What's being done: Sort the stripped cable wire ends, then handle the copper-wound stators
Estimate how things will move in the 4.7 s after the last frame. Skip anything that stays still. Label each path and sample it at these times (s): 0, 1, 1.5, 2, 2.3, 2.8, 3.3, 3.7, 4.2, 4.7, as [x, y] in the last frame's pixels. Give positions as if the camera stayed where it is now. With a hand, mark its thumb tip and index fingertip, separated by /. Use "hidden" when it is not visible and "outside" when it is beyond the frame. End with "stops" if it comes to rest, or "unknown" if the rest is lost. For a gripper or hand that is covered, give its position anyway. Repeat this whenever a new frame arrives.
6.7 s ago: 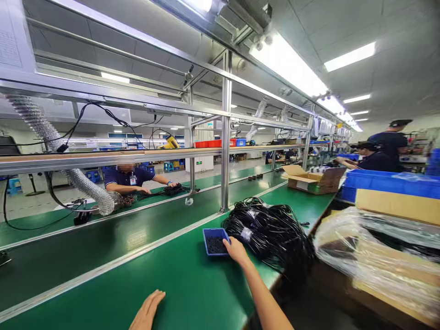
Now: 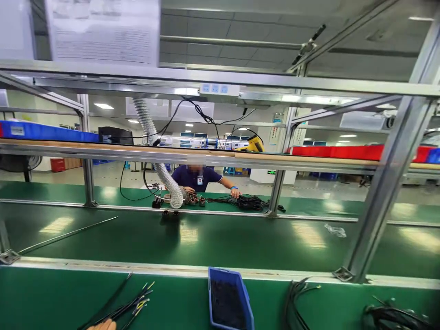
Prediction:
blue plastic tray of small black sleeves: [229, 299] [216, 305] [195, 321] outside stops
bunch of stripped black cable ends: hidden [142, 302] [145, 314] outside [150, 324] [163, 321] outside outside stops

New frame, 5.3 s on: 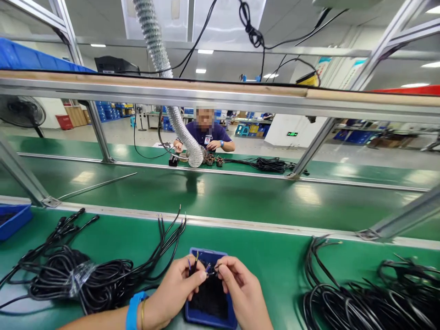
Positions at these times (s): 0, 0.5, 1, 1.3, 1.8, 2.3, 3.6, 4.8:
bunch of stripped black cable ends: [201, 270] [200, 271] [200, 270] [200, 271] [199, 271] [200, 272] [198, 273] [196, 281]
left hand: [211, 271]/[202, 278] [211, 276]/[203, 283] [211, 275]/[203, 281] [210, 276]/[201, 281] [212, 277]/[202, 281] [213, 278]/[203, 286] [208, 278]/[204, 282] [190, 308]/[205, 294]
right hand: [220, 264]/[216, 267] [216, 268]/[213, 270] [216, 268]/[210, 271] [215, 269]/[210, 270] [232, 257]/[230, 250] [215, 271]/[214, 270] [219, 271]/[209, 270] [209, 289]/[204, 290]

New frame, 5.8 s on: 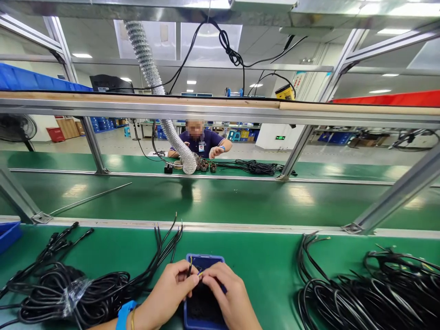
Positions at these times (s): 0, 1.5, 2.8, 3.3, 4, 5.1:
bunch of stripped black cable ends: [193, 272] [192, 274] [185, 279] [196, 278] [194, 278] [203, 266]
left hand: [204, 275]/[198, 283] [202, 273]/[194, 284] [197, 275]/[193, 279] [203, 289]/[197, 294] [202, 287]/[198, 290] [210, 267]/[203, 272]
right hand: [206, 273]/[202, 282] [208, 272]/[205, 272] unknown

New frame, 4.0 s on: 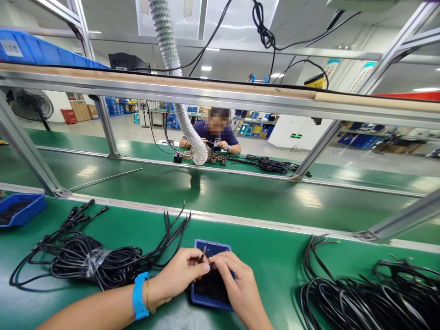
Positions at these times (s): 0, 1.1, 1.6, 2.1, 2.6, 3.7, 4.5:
bunch of stripped black cable ends: [205, 260] [212, 251] [213, 257] [214, 256] [213, 256] [215, 263] [217, 263]
left hand: [212, 269]/[208, 271] [221, 252]/[212, 257] [219, 254]/[210, 259] [220, 256]/[210, 262] [218, 254]/[210, 260] [216, 265]/[210, 267] [220, 266]/[211, 269]
right hand: [215, 260]/[208, 266] [212, 261]/[208, 266] [227, 252]/[222, 257] [229, 256]/[223, 258] stops

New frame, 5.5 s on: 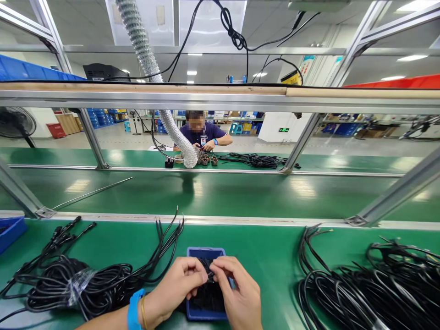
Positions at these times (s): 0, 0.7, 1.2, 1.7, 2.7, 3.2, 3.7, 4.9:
bunch of stripped black cable ends: [209, 275] [204, 270] [170, 308] [170, 308] hidden hidden hidden hidden
bunch of stripped black cable ends: hidden hidden [165, 236] [161, 235] [203, 258] [203, 263] stops
left hand: [209, 276]/[204, 282] [201, 279]/[197, 270] [171, 281]/[168, 269] [161, 247]/[162, 242] [215, 263]/[210, 266] [211, 266]/[205, 272] [216, 265]/[208, 271] [214, 266]/[210, 270]
right hand: [217, 264]/[212, 268] [210, 271]/[205, 273] unknown

